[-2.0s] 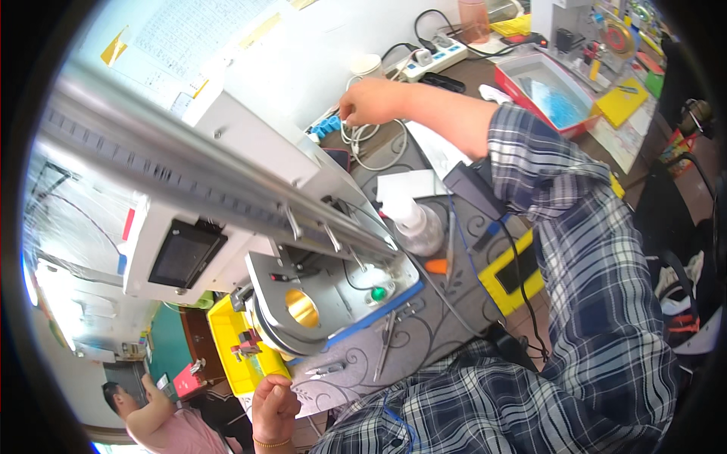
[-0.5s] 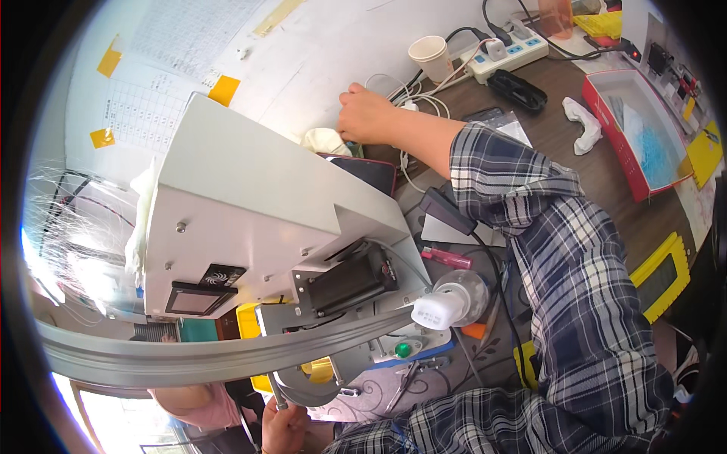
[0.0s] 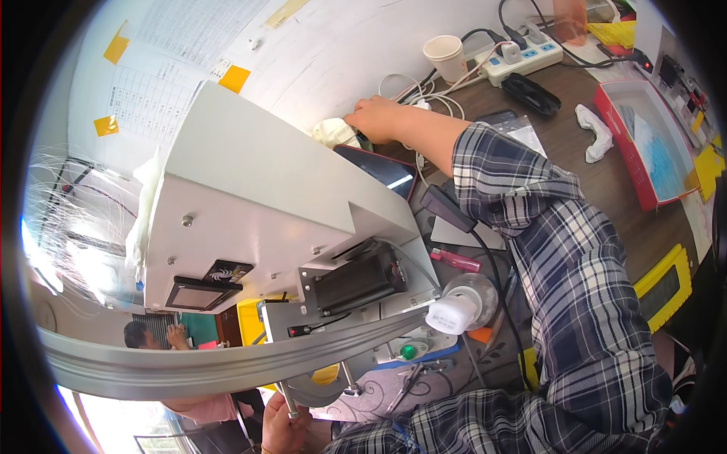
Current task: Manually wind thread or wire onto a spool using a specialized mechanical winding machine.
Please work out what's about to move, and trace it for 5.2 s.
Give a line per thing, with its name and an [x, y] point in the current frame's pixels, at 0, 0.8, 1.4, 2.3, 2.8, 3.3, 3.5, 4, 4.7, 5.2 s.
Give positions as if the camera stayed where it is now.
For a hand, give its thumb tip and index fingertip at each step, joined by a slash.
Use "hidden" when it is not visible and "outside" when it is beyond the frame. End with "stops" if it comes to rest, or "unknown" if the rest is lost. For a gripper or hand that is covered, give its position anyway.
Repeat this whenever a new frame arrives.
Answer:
blue thread spool: hidden hidden [376, 82] [275, 419] [267, 410] [269, 413] [270, 413] [244, 406] [252, 385] [260, 397]
left hand: [295, 396]/[298, 395] [293, 396]/[296, 400] [301, 411]/[311, 405] [281, 430]/[291, 424] [268, 412]/[280, 409] [259, 409]/[272, 415] [263, 406]/[273, 412] [257, 386]/[267, 385] [252, 355]/[256, 351] [253, 407]/[277, 396]
right hand: [368, 128]/[351, 124] [363, 132]/[370, 123] [389, 90]/[376, 71] [283, 437]/[275, 416] [279, 421]/[256, 414] [285, 422]/[260, 417] [285, 417]/[262, 419] [265, 419]/[238, 411] [259, 407]/[250, 375] [282, 400]/[249, 405]

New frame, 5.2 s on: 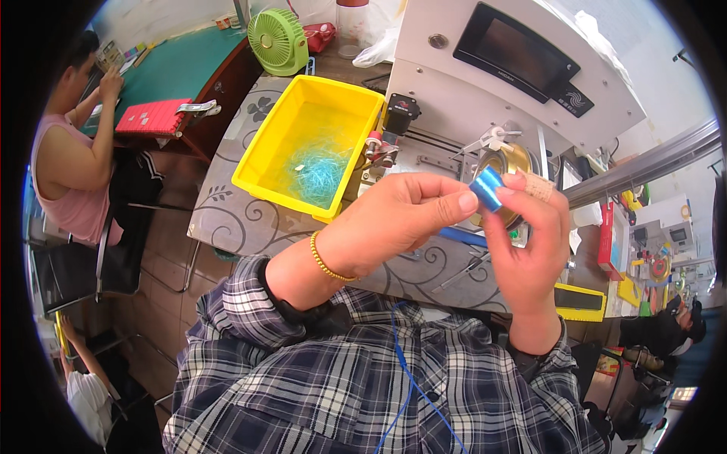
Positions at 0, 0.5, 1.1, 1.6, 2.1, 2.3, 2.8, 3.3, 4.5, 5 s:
blue thread spool: [488, 188] [457, 186] [424, 209] [432, 219] [447, 216] [464, 209] [478, 190] [475, 199] [541, 130] [514, 135]
left hand: [476, 196]/[480, 200] [438, 173]/[448, 197] [409, 178]/[429, 228] [419, 185]/[431, 237] [424, 167]/[438, 239] [423, 167]/[441, 237] [435, 186]/[461, 214] [450, 220]/[449, 190] [458, 193]/[468, 153] [486, 143]/[482, 126]
right hand: [485, 208]/[502, 189] [476, 218]/[482, 196] [481, 221]/[478, 193] [463, 227]/[454, 187] [458, 233]/[456, 200] [470, 231]/[465, 190] [494, 209]/[481, 175] [477, 216]/[484, 185] [549, 152]/[555, 127] [525, 149]/[529, 128]

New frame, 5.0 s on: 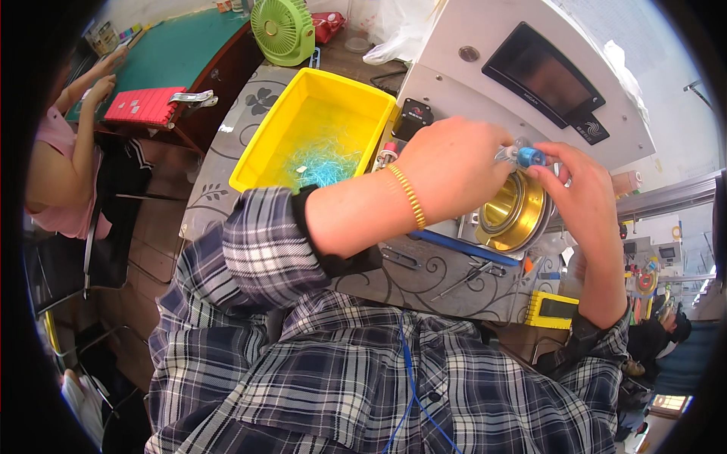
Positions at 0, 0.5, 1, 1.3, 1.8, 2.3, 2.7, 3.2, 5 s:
left hand: [501, 165]/[497, 144] [491, 148]/[488, 142] [422, 218]/[425, 215] [392, 177]/[398, 174] [406, 195]/[409, 193] [424, 177]/[428, 174] [436, 161]/[441, 157] [440, 129]/[445, 123] [469, 204]/[469, 193]
right hand: [537, 172]/[542, 150] [531, 166]/[541, 153] [524, 250]/[521, 239] [455, 209]/[459, 193] [442, 176]/[453, 161] [435, 162]/[445, 143] [450, 165]/[455, 152] [455, 170]/[460, 158] [512, 240]/[525, 212]

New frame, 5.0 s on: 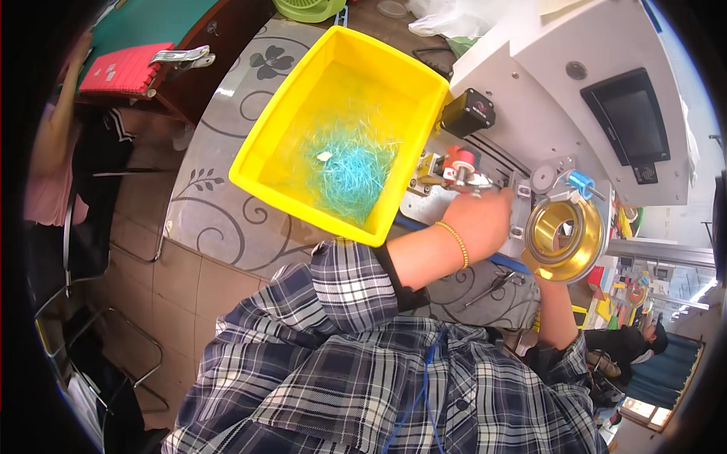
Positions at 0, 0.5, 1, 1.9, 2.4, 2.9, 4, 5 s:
silver pen-shaped tool: [563, 277] [563, 277] [563, 277] [558, 261] [599, 288] [574, 211] hidden hidden
left hand: [504, 215]/[502, 201] [523, 227]/[522, 213] [483, 196]/[485, 189] [408, 190]/[432, 162] [422, 195]/[438, 163] [301, 210]/[326, 179] [486, 198]/[483, 182] [494, 189]/[493, 179]
right hand: [523, 243]/[541, 218] [543, 260]/[555, 242] [498, 294]/[496, 278] [540, 276]/[539, 268] [585, 288]/[592, 286] [574, 212]/[568, 205] [563, 194]/[559, 187] [554, 190]/[547, 179]

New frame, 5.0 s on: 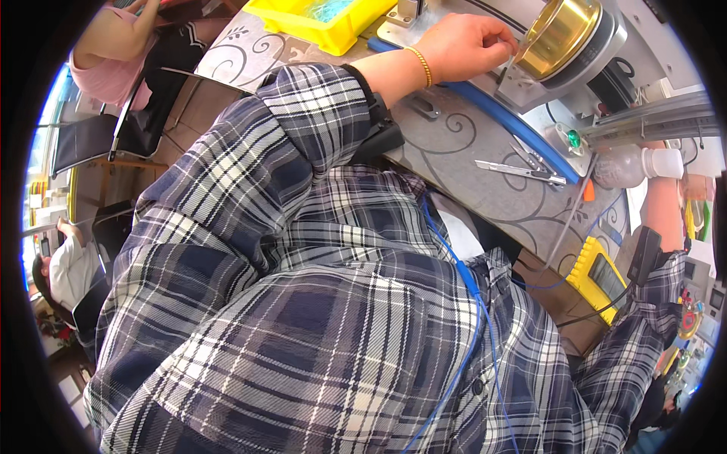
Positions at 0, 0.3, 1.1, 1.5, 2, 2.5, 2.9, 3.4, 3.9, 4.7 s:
silver pen-shaped tool: hidden hidden hidden hidden hidden hidden hidden [635, 219] [616, 192] [616, 192]
left hand: [505, 51]/[509, 50] [507, 48]/[513, 50] [522, 60]/[527, 60] [518, 75]/[521, 77] [513, 60]/[517, 49] [493, 43]/[495, 43] [487, 41]/[491, 40] [482, 34]/[483, 31] [477, 39]/[485, 33] [489, 40]/[474, 37]
right hand: [605, 107]/[595, 95] [605, 118]/[596, 105] [599, 83]/[586, 70] [592, 88]/[580, 76] [596, 106]/[584, 93] [618, 150]/[611, 147] [644, 213]/[637, 208] [645, 241]/[637, 237] [639, 221]/[636, 216] [552, 217]/[552, 206]

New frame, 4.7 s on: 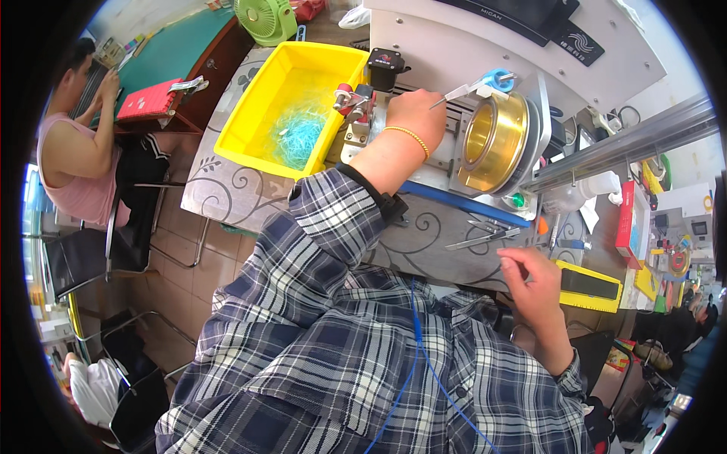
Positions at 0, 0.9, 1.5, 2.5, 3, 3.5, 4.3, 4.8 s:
small metal retaining nut: hidden hidden hidden hidden [502, 169] [521, 84] stops
left hand: [441, 117]/[429, 115] [444, 118]/[445, 121] [421, 118]/[419, 122] [426, 132]/[412, 135] [469, 177]/[480, 197] [491, 173]/[501, 176] [485, 170]/[496, 174] [481, 153]/[495, 162]
right hand: [505, 261]/[504, 253] [487, 271]/[485, 264] [485, 270]/[483, 264] [498, 267]/[496, 256] [491, 188]/[496, 146] [531, 99]/[527, 74] [518, 83]/[557, 101] [587, 90]/[563, 72]

